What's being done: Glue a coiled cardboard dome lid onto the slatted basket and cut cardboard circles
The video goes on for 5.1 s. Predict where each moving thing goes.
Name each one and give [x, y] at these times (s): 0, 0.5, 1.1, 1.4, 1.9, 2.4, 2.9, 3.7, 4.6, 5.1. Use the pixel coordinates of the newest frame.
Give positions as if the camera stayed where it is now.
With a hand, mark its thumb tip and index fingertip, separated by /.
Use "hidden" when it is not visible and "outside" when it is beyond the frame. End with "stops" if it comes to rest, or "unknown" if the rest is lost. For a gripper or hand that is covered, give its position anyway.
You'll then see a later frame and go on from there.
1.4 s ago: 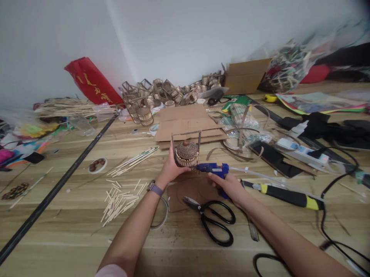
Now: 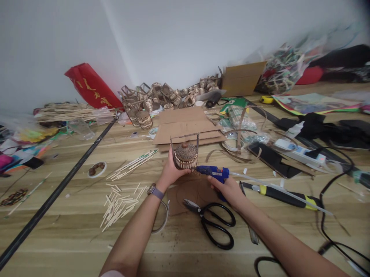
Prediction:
blue hot glue gun: [216, 174] [219, 174] [220, 174] [223, 171] [223, 172] [225, 171] [224, 172] [216, 175] [221, 174] [219, 178]
left hand: [191, 171]/[171, 144] [191, 170]/[172, 144] [192, 172]/[173, 145] [190, 171]/[172, 146] [188, 172]/[167, 144] [198, 176]/[188, 168] [191, 172]/[192, 174] [185, 173]/[189, 172] [183, 178]/[183, 169] [181, 168]/[178, 171]
right hand: [206, 176]/[212, 184] [208, 175]/[212, 183] [211, 174]/[213, 184] [214, 171]/[215, 180] [213, 173]/[216, 182] [218, 172]/[218, 180] [216, 173]/[217, 180] [207, 177]/[211, 183] [212, 177]/[213, 185] [210, 181]/[212, 188]

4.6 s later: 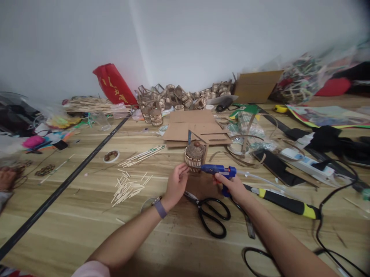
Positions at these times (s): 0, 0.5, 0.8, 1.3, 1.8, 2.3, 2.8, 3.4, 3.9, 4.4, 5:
blue hot glue gun: [222, 172] [220, 175] [220, 175] [217, 174] [218, 172] [219, 164] [220, 174] [214, 175] stops
left hand: [186, 172]/[187, 165] [185, 163]/[183, 166] [178, 159]/[182, 164] [189, 168]/[190, 150] [191, 173]/[188, 150] [195, 169]/[181, 146] [194, 174]/[178, 148] [192, 169]/[177, 144] [191, 170]/[178, 145] stops
right hand: [213, 173]/[214, 181] [211, 176]/[212, 183] [212, 178]/[212, 185] [209, 176]/[209, 181] [210, 173]/[209, 179] [212, 165]/[211, 171] [211, 177]/[215, 183] [206, 178]/[206, 179] stops

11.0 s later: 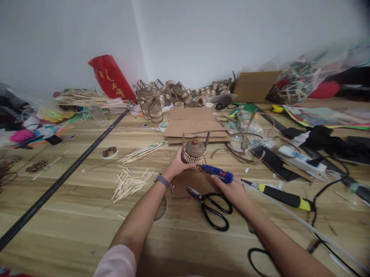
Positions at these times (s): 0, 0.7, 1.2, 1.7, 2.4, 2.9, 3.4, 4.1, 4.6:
blue hot glue gun: [221, 174] [237, 165] [234, 166] stops
right hand: [213, 175]/[212, 179] [229, 165]/[226, 171] unknown

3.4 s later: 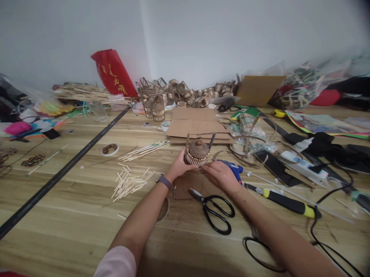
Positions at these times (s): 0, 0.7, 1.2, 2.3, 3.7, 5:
slatted basket with dome lid and handle: [198, 154] [198, 154] [198, 154] [197, 154] [197, 155] [148, 119]
left hand: [199, 167]/[191, 146] [200, 167]/[192, 146] [200, 168]/[192, 146] [201, 168]/[193, 146] [193, 151]/[184, 133] [149, 101]/[146, 99]
right hand: [207, 170]/[199, 168] [210, 168]/[207, 168] stops

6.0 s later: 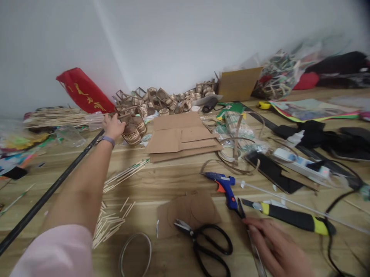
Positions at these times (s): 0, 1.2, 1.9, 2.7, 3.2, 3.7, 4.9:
blue hot glue gun: [224, 184] [224, 187] [225, 191] hidden outside outside outside
black-handled scissors: [201, 242] [202, 241] [207, 276] [206, 272] [206, 272] [206, 272] [233, 264]
right hand: [251, 232]/[244, 227] [224, 195]/[233, 200] [228, 200]/[236, 202] unknown

